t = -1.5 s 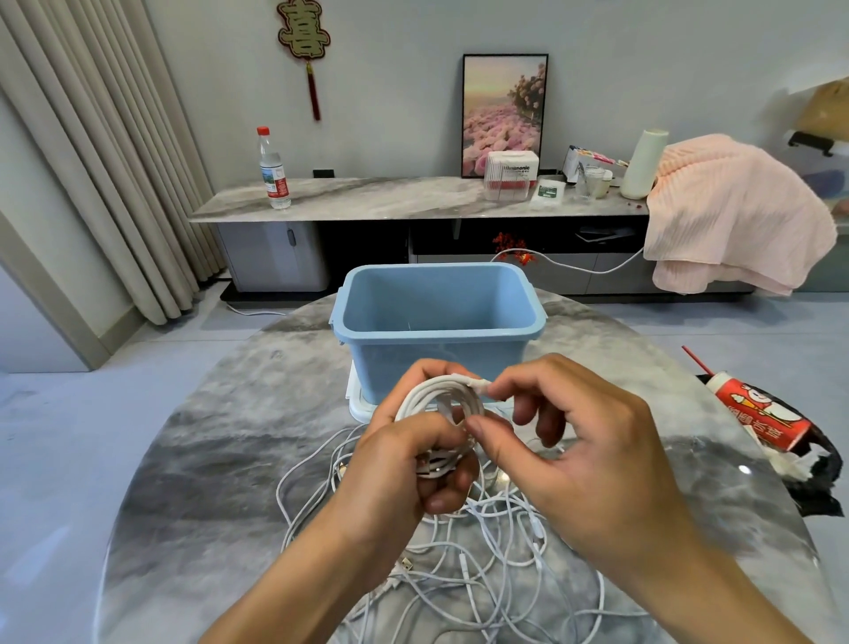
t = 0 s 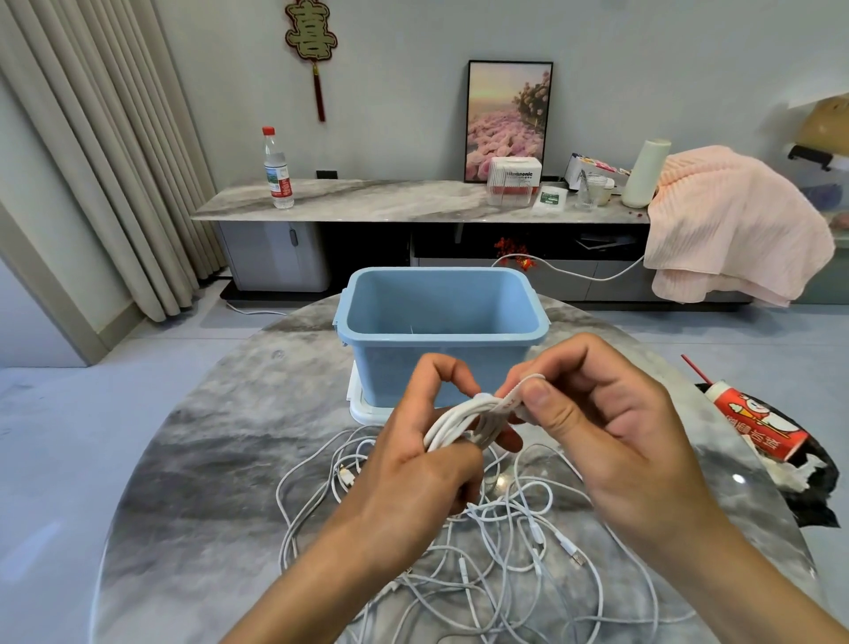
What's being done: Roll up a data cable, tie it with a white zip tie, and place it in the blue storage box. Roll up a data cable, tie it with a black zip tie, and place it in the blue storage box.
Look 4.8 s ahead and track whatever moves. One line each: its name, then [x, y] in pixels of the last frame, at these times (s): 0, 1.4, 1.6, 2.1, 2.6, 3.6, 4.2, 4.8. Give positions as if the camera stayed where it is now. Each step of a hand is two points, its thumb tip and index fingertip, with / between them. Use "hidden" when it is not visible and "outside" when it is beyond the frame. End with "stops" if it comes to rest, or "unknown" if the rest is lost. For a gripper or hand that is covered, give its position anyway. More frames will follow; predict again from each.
coiled white data cable with white tie: [471, 420] [471, 444] [455, 442] [500, 384] [436, 331] stops
long white USB cable: hidden hidden hidden hidden hidden [409, 459] [444, 377] [409, 351]
left hand: [471, 475]/[482, 399] [469, 488]/[487, 421] [466, 472]/[501, 412] [375, 355]/[413, 385] [327, 344]/[360, 356] [266, 325]/[300, 330] [414, 415]/[425, 387] [381, 361]/[445, 344]
right hand: [523, 388]/[523, 394] [510, 397]/[468, 429] [491, 410]/[467, 400] [515, 375]/[516, 358] [465, 383]/[466, 379] [416, 448]/[401, 437] [470, 360]/[466, 365] [474, 353]/[468, 349]

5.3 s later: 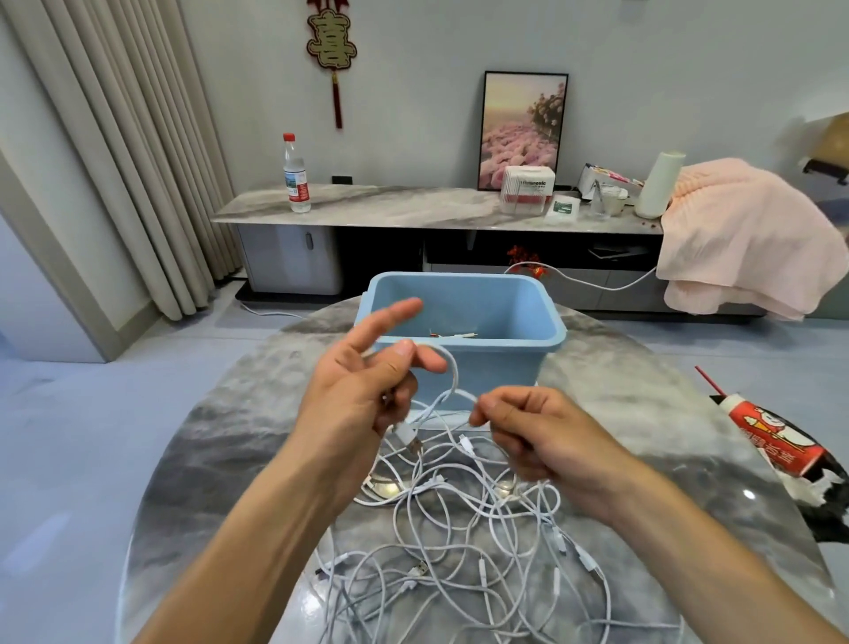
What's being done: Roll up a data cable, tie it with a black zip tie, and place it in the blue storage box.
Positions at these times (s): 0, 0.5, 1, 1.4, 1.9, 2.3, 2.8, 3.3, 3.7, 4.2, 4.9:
long white USB cable: [448, 372] [415, 330] [463, 362] [481, 388] [411, 359] [439, 366] [484, 406] [452, 363] [473, 408] [380, 342] [486, 388]
left hand: [393, 335]/[404, 304] [257, 297]/[246, 268] [449, 368]/[463, 375] [476, 399]/[467, 438] [388, 327]/[407, 320] [435, 358]/[461, 365] [473, 377]/[486, 400] [448, 362]/[455, 390] [468, 396]/[471, 439] [342, 309]/[337, 289] [472, 375]/[488, 419]
right hand: [493, 389]/[487, 409] [616, 387]/[608, 408] [488, 372]/[473, 393] [497, 372]/[486, 371] [439, 400]/[423, 410] [438, 416]/[452, 438] [502, 366]/[495, 399] [459, 395]/[458, 417] [483, 409]/[531, 419] [456, 400]/[446, 447] [525, 352]/[521, 359]

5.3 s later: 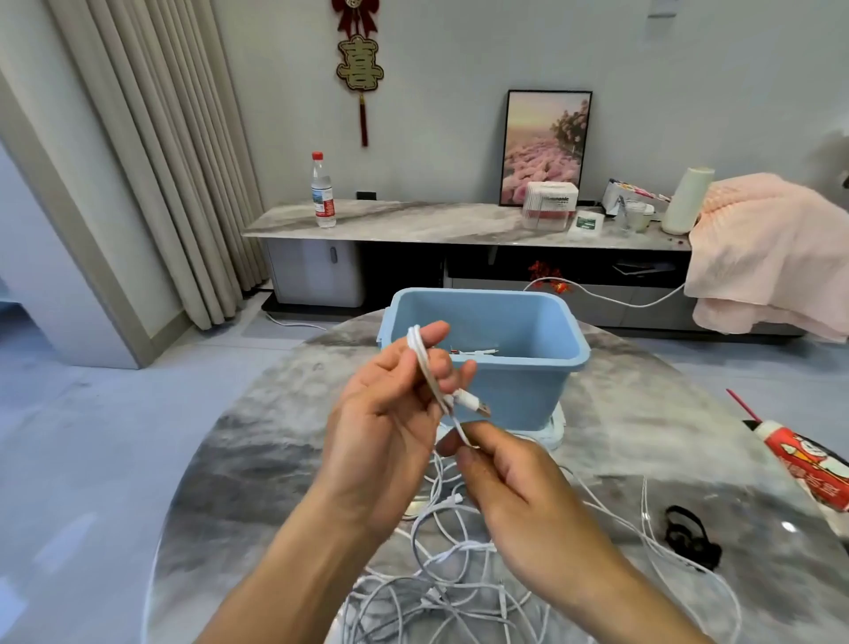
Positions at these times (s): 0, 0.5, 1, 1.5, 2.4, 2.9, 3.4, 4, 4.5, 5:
long white USB cable: [428, 369] [507, 404] [448, 375] [263, 332] [434, 367] [410, 372] [506, 404] [490, 416] [497, 426] [495, 439]
left hand: [429, 351]/[451, 332] [500, 398]/[505, 439] [437, 358]/[442, 380] [228, 317]/[214, 322] [420, 349]/[426, 371] [398, 346]/[420, 328] [500, 407]/[492, 436] [491, 418]/[504, 446] [491, 424]/[501, 460] [487, 429]/[468, 464]
right hand: [454, 446]/[443, 463] [519, 408]/[553, 422] [559, 394]/[541, 431] [688, 374]/[702, 445] [522, 385]/[517, 415] [457, 447]/[453, 470] [485, 457]/[519, 463] [510, 427]/[495, 396] [516, 436]/[499, 431] [525, 420]/[516, 397]

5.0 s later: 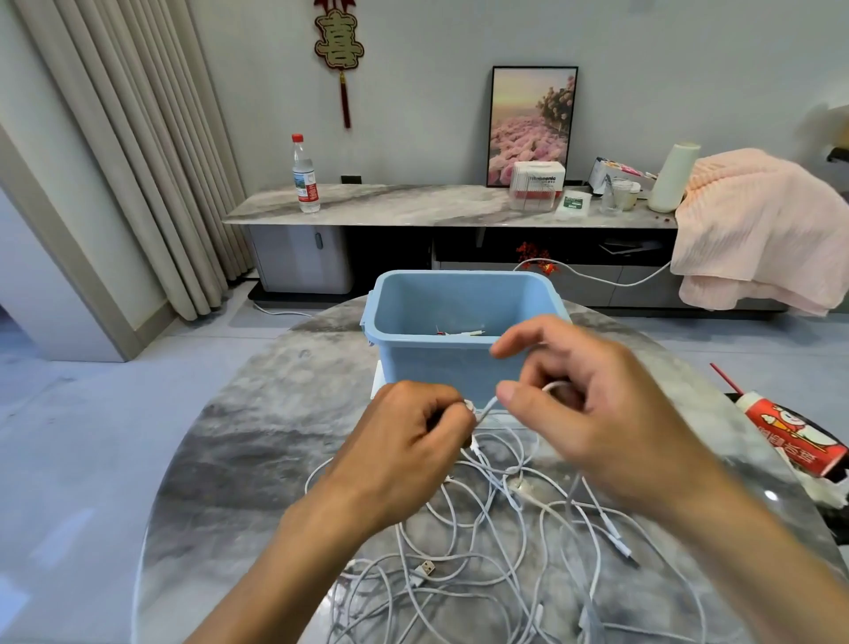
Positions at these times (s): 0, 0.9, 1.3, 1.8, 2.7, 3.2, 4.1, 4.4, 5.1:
long white USB cable: [472, 414] [414, 333] [488, 396] [386, 344] [428, 353] [450, 382] [479, 391] [478, 378] [427, 328]
left hand: [464, 405]/[447, 441] [420, 341]/[445, 334] [486, 395]/[468, 424] [400, 344]/[372, 374] [431, 346]/[418, 383] [438, 348]/[465, 349] [478, 388]/[474, 420] [467, 366]/[507, 386] [431, 348]/[447, 355]
right hand: [500, 394]/[491, 371] [427, 439]/[434, 460] [498, 420]/[554, 421] [643, 360]/[589, 359] [439, 410]/[437, 421] [462, 376]/[446, 413] [506, 406]/[548, 397] [519, 348]/[524, 379] [457, 422]/[487, 450]

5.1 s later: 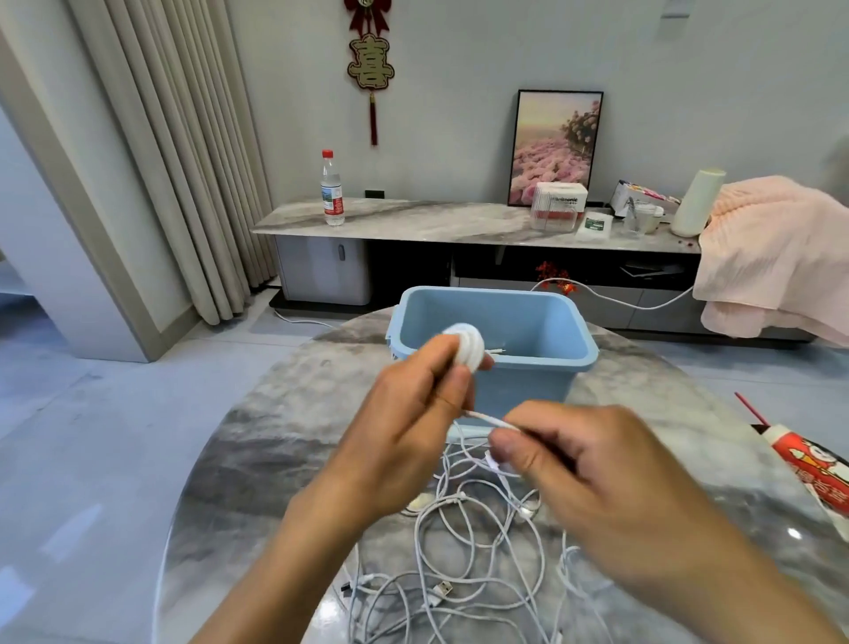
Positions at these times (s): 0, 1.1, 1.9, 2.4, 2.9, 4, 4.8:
long white USB cable: [464, 349] [464, 344] [512, 407] [413, 331] [513, 401] [471, 432] [492, 458]
left hand: [466, 368]/[480, 376] [470, 366]/[484, 369] [484, 370]/[513, 404] [427, 345]/[444, 344] [518, 396]/[528, 417] [465, 348]/[499, 387] [504, 391]/[528, 414]
right hand: [495, 443]/[523, 472] [462, 463]/[479, 487] [527, 384]/[516, 406] [441, 469]/[437, 474] [522, 381]/[559, 386] [501, 410]/[493, 436] [642, 408]/[657, 458]

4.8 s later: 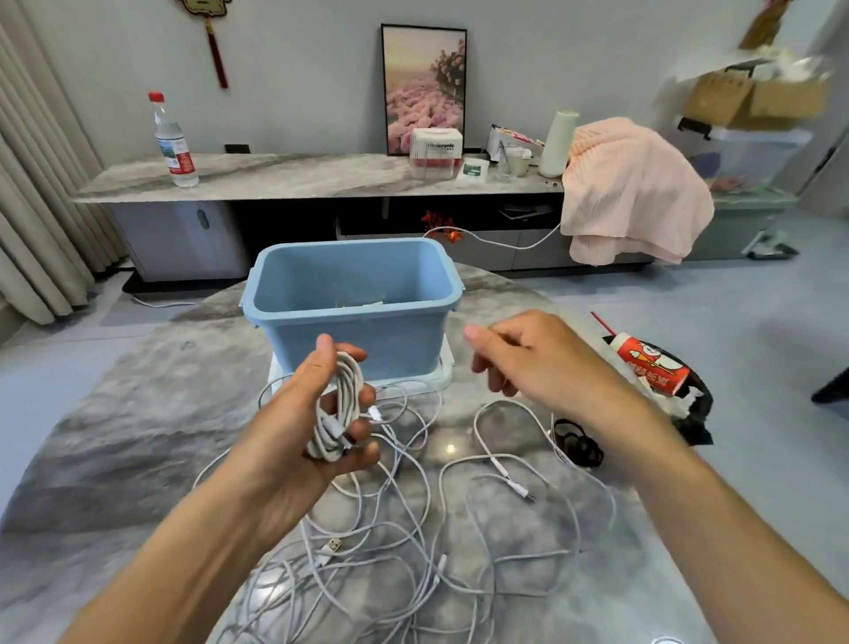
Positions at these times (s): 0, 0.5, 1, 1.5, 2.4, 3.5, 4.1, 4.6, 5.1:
long white USB cable: [337, 409] [339, 417] [339, 415] [378, 407] [335, 389] [345, 377] [353, 375] [363, 386] [376, 385]
black strap tie: [572, 436] [566, 427] [546, 394] [415, 393] [357, 399] [382, 450] [362, 451] [365, 466] [361, 469]
left hand: [340, 337]/[373, 357] [377, 376]/[378, 367] [378, 376]/[379, 365] [409, 428]/[408, 393] [384, 415]/[388, 371] [356, 440]/[404, 325] [369, 438]/[354, 302] [368, 440]/[391, 287] [380, 448]/[394, 305]
right hand: [486, 334]/[502, 377] [574, 429]/[574, 436] [549, 379]/[549, 370] [397, 387]/[396, 372] [365, 385]/[363, 365] [357, 402]/[390, 380] [353, 391]/[374, 372] [356, 395]/[358, 372] [372, 390]/[351, 361]

